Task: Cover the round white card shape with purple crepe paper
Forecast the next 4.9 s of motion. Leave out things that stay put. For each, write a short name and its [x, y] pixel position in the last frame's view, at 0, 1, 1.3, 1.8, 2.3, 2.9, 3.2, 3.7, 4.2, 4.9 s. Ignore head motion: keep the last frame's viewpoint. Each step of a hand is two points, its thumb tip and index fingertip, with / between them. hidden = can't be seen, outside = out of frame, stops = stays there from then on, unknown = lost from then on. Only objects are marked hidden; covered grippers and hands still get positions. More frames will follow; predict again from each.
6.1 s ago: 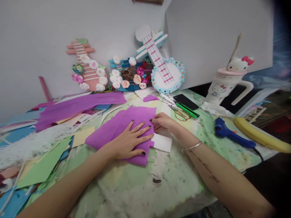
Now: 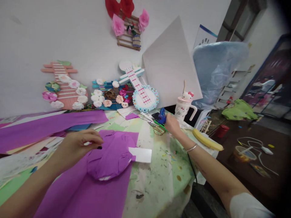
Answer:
blue hot glue gun: [161, 117] [173, 117] [168, 114] [125, 124] [124, 132] [118, 137] [120, 135] [132, 128] [127, 131] [120, 131]
long translucent glue stick: hidden hidden [158, 112] [111, 107] [112, 109] [117, 112] [120, 114] [124, 116] [109, 115] hidden
left hand: [100, 143]/[102, 146] [91, 132]/[94, 133] [94, 136]/[93, 135] [102, 142]/[97, 134] [111, 144]/[104, 140] [113, 148]/[109, 146] [110, 144]/[107, 144] [126, 156]/[126, 155] [137, 160]/[138, 152] [131, 150]/[133, 148]
right hand: [166, 124]/[164, 119] [179, 122]/[178, 120] [169, 124]/[170, 119] [115, 140]/[116, 135] [116, 146]/[120, 139] [118, 151]/[122, 143] [119, 148]/[122, 141] [123, 139]/[125, 136] [116, 146]/[119, 141] [122, 142]/[123, 140]

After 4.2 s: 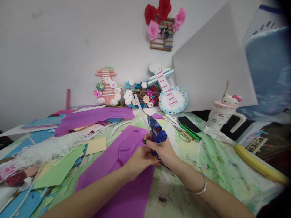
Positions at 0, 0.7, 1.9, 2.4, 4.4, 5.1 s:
blue hot glue gun: [156, 130] [150, 129] [146, 130] [148, 131] [150, 139] [149, 131]
long translucent glue stick: [141, 112] hidden [180, 149] [188, 152] [204, 165] [193, 121]
left hand: [165, 161]/[165, 154] [160, 149]/[161, 148] [151, 148]/[151, 150] [153, 151]/[152, 152] [158, 163]/[160, 161] [157, 164]/[155, 163]
right hand: [146, 142]/[148, 137] [152, 140]/[151, 138] [216, 175]/[208, 164] [223, 191]/[211, 172] [208, 167]/[203, 159] [147, 140]/[149, 144]

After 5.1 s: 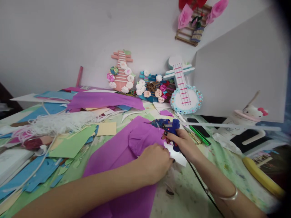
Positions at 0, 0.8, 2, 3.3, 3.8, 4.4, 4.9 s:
blue hot glue gun: [167, 126] [145, 127] [156, 119] [143, 131] [146, 136] [158, 142] [161, 146]
long translucent glue stick: [225, 125] [175, 107] [192, 105] [175, 110] [178, 111] [197, 121] [211, 133]
left hand: [171, 159]/[166, 158] [164, 162]/[149, 141] [163, 164]/[149, 139] [160, 165]/[157, 158] [166, 176]/[159, 168] [163, 188]/[157, 177] [155, 179]/[152, 168]
right hand: [164, 134]/[165, 139] [145, 133]/[150, 135] [155, 126]/[157, 128] [142, 138]/[141, 137] [145, 144]/[142, 142] [157, 152]/[152, 148] [159, 156]/[155, 151]

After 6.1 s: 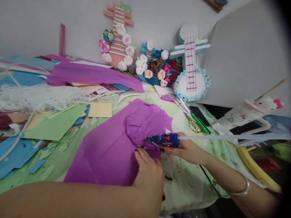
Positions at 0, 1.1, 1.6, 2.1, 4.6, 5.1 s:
blue hot glue gun: [165, 140] [187, 141] [190, 137] [191, 140] [168, 107] [169, 105]
long translucent glue stick: [234, 137] [259, 150] [269, 156] [273, 157] [211, 106] [221, 103]
left hand: [161, 192]/[150, 158] [159, 196]/[157, 147] [160, 195]/[157, 147] [160, 197]/[157, 147] [162, 198]/[159, 150] [162, 198]/[159, 149]
right hand: [162, 149]/[162, 149] [183, 148]/[180, 148] [187, 143]/[186, 143] [188, 147]/[187, 149] [167, 113]/[164, 110] [166, 112]/[163, 110]

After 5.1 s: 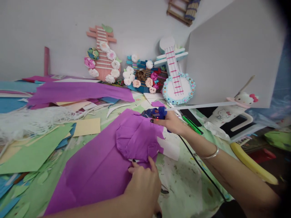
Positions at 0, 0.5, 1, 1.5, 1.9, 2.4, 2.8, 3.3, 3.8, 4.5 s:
blue hot glue gun: [156, 113] [149, 113] [167, 115] [171, 122] [165, 127] [165, 124] [165, 136] [170, 124] [146, 126] [158, 124]
long translucent glue stick: [200, 106] [187, 102] [210, 104] [213, 115] [213, 115] [209, 113] [211, 119] [212, 118] [179, 108] [197, 110]
right hand: [153, 121]/[150, 119] [148, 120]/[150, 121] [164, 121]/[166, 122] [168, 128]/[165, 125] [164, 137]/[157, 129] [163, 133]/[158, 127] [164, 147]/[158, 141] [167, 134]/[162, 127] [146, 136]/[143, 131] [154, 134]/[149, 128]

